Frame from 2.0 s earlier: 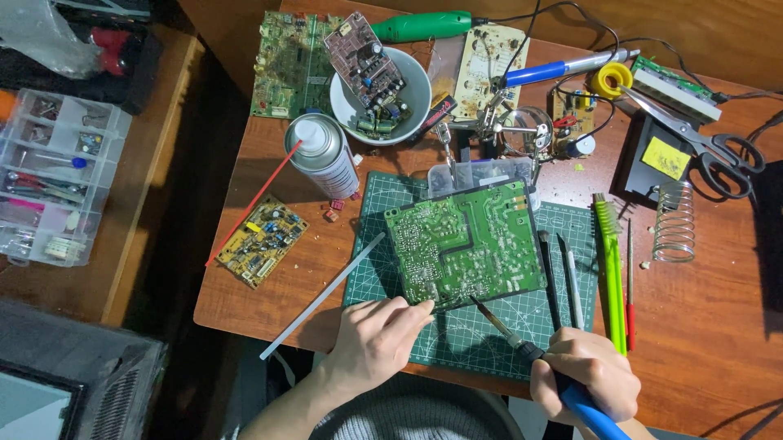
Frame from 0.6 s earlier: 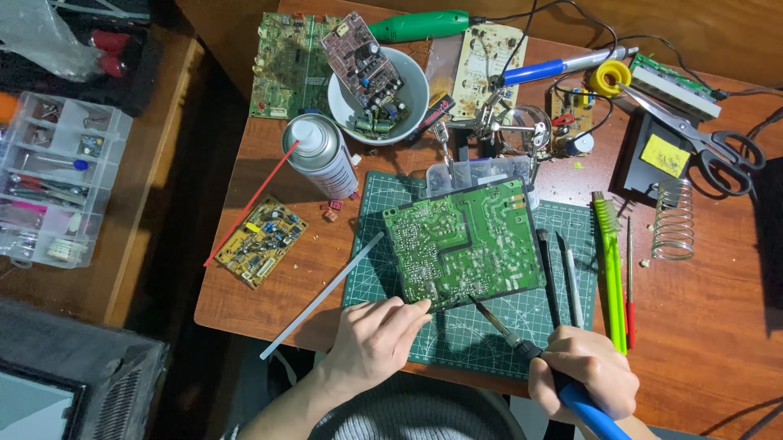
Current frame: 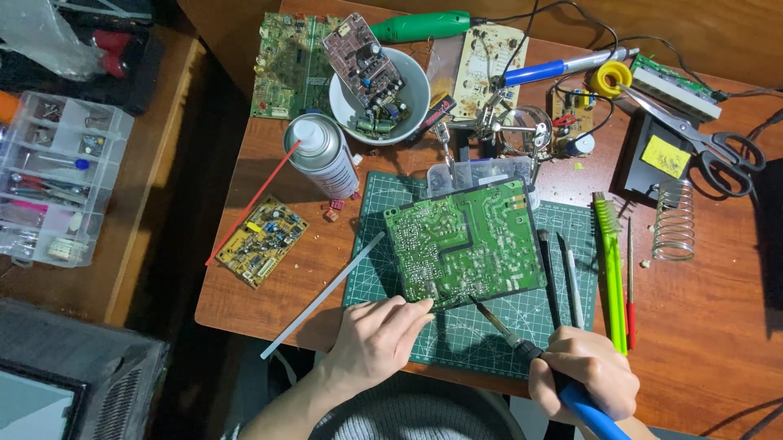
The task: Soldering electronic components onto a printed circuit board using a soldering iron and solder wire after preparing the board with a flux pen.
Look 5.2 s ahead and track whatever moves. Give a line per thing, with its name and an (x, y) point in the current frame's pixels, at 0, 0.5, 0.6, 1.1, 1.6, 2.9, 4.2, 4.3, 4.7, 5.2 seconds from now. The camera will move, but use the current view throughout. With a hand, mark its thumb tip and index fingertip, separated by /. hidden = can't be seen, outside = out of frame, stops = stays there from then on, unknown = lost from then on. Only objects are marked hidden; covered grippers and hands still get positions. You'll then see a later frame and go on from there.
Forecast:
blue-handled soldering iron with black collar: (531, 353) (530, 352) (531, 352) (529, 351) (524, 352) (523, 349) (519, 345) stops
right hand: (532, 357)/(540, 365) (531, 356)/(542, 364) (530, 355)/(542, 366) (531, 355)/(542, 365) (526, 354)/(537, 362) (528, 352)/(537, 362) (523, 341)/(535, 363) (522, 340)/(536, 364) (522, 343)/(533, 363) (521, 348)/(531, 367)

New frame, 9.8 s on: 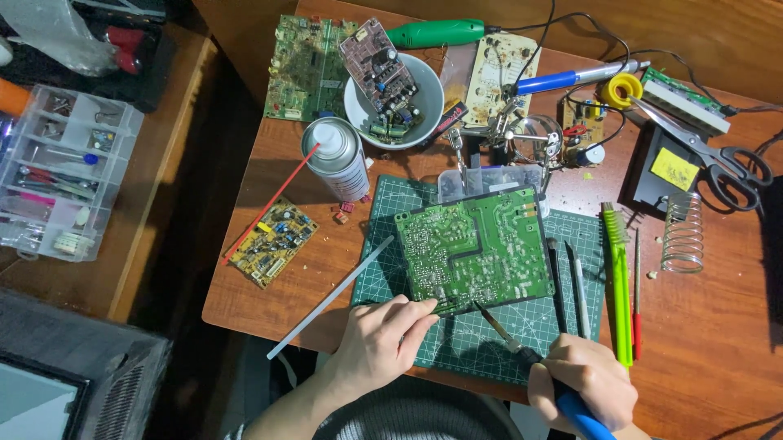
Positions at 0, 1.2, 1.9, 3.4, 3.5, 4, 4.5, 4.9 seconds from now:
blue-handled soldering iron with black collar: (530, 359) (532, 354) (534, 353) (536, 355) (536, 355) (535, 350) (537, 348) (541, 347)
right hand: (531, 363)/(545, 380) (535, 350)/(547, 372) (539, 347)/(550, 372) (541, 354)/(549, 371) (541, 355)/(549, 373) (541, 349)/(550, 366) (548, 343)/(555, 367) (554, 349)/(563, 366)

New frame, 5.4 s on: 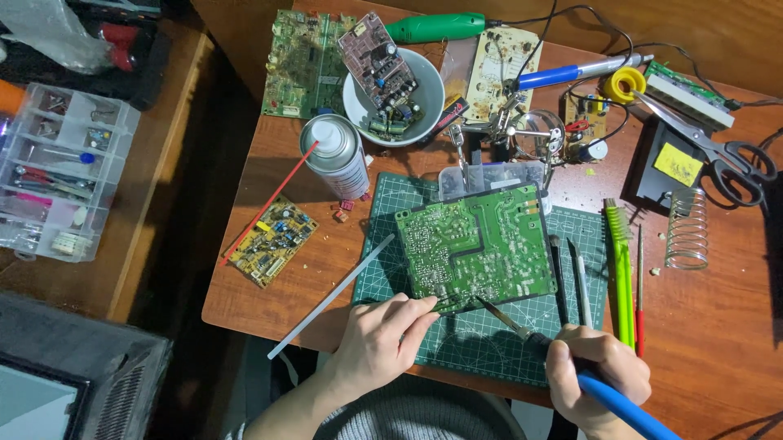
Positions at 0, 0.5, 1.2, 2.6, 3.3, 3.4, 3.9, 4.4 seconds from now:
right hand: (556, 345)/(562, 362) (551, 342)/(557, 359) (557, 346)/(563, 363) (544, 345)/(551, 363) (543, 351)/(552, 368) stops

